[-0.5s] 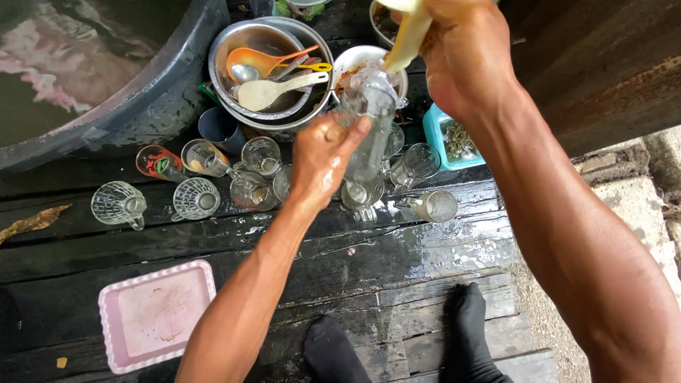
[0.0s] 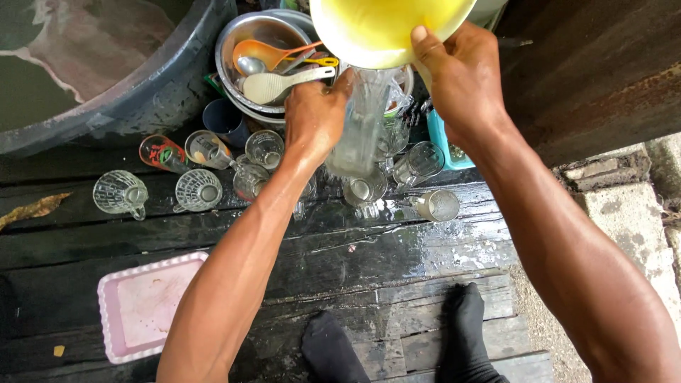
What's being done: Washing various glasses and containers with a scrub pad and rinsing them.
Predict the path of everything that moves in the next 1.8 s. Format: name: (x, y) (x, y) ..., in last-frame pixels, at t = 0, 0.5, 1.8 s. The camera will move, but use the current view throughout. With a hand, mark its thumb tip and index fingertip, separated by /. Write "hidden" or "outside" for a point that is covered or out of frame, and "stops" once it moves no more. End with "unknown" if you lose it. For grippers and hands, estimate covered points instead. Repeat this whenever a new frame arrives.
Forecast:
tall clear glass mug: (359, 122) (359, 166) (221, 141)
yellow plastic water scoop: (388, 26) (417, 30) (143, 40)
left hand: (354, 77)/(345, 99) (328, 131)/(342, 151) (255, 161)/(259, 160)
right hand: (417, 31)/(403, 25) (432, 50)/(420, 49) (162, 16)/(174, 9)

